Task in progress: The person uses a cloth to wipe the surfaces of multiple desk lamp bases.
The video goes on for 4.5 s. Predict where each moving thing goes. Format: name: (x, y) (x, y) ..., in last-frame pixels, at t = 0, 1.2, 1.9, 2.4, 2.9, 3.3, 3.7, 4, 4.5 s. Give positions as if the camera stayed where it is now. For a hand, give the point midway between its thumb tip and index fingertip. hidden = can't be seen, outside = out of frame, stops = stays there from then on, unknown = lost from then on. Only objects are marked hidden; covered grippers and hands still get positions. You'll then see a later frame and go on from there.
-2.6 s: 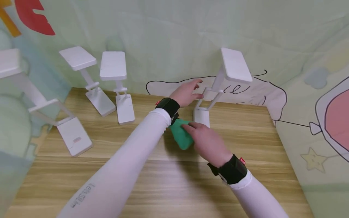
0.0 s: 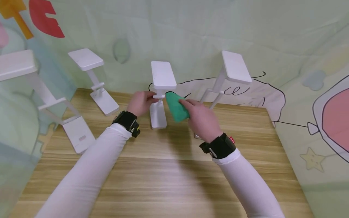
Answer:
green and black cloth: (177, 107) (159, 117) (160, 129) (159, 117) (162, 127) (158, 126) (159, 117) (164, 120) (159, 130)
right hand: (190, 109) (160, 120) (164, 132) (162, 118) (168, 129) (159, 128) (162, 117) (167, 120) (161, 134)

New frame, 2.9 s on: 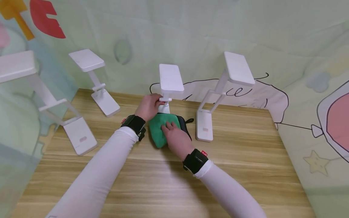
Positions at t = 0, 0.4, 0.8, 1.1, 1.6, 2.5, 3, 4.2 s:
green and black cloth: (164, 128) (159, 127) (160, 118) (165, 121) (160, 132) (165, 121) (159, 130) (161, 131)
right hand: (169, 131) (160, 130) (163, 118) (168, 122) (162, 135) (170, 123) (162, 130) (165, 130)

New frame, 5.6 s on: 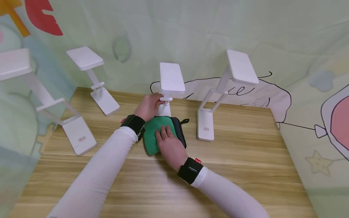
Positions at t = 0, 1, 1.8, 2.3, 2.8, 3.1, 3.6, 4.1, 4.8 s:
green and black cloth: (160, 133) (163, 120) (158, 128) (159, 120) (165, 128) (158, 131) (159, 120) (166, 124) (157, 123)
right hand: (164, 134) (167, 118) (159, 128) (161, 118) (171, 129) (162, 132) (162, 117) (172, 127) (159, 123)

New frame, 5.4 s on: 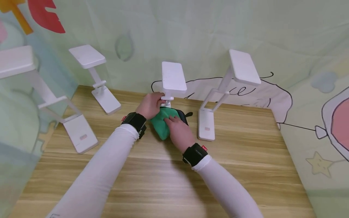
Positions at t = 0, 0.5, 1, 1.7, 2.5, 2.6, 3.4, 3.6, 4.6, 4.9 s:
green and black cloth: (165, 122) (158, 130) (160, 118) (166, 121) (158, 125) (158, 123) (164, 119) (165, 120) (158, 125) (160, 119)
right hand: (171, 122) (162, 131) (164, 116) (172, 122) (160, 126) (159, 123) (169, 118) (171, 120) (160, 126) (160, 119)

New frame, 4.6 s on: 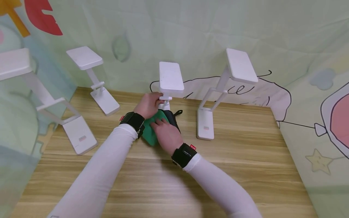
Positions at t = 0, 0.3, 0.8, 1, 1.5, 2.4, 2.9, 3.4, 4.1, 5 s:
green and black cloth: (157, 125) (158, 119) (161, 118) (163, 119) (161, 130) (160, 118) (164, 123) (157, 125) (161, 119) (156, 125)
right hand: (159, 126) (159, 119) (165, 117) (167, 119) (167, 132) (163, 116) (168, 123) (159, 126) (165, 118) (158, 125)

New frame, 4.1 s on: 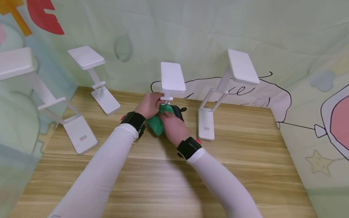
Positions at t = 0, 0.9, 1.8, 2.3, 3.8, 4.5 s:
green and black cloth: (162, 119) (157, 125) (162, 124) (157, 125) (161, 128) (190, 118)
small white folding desk lamp: (167, 98) (167, 98) (167, 98) (167, 98) (167, 98) (180, 99)
left hand: (169, 101) (169, 100) (169, 101) (169, 100) (169, 101) (182, 103)
right hand: (166, 118) (159, 125) (167, 125) (159, 125) (167, 128) (205, 117)

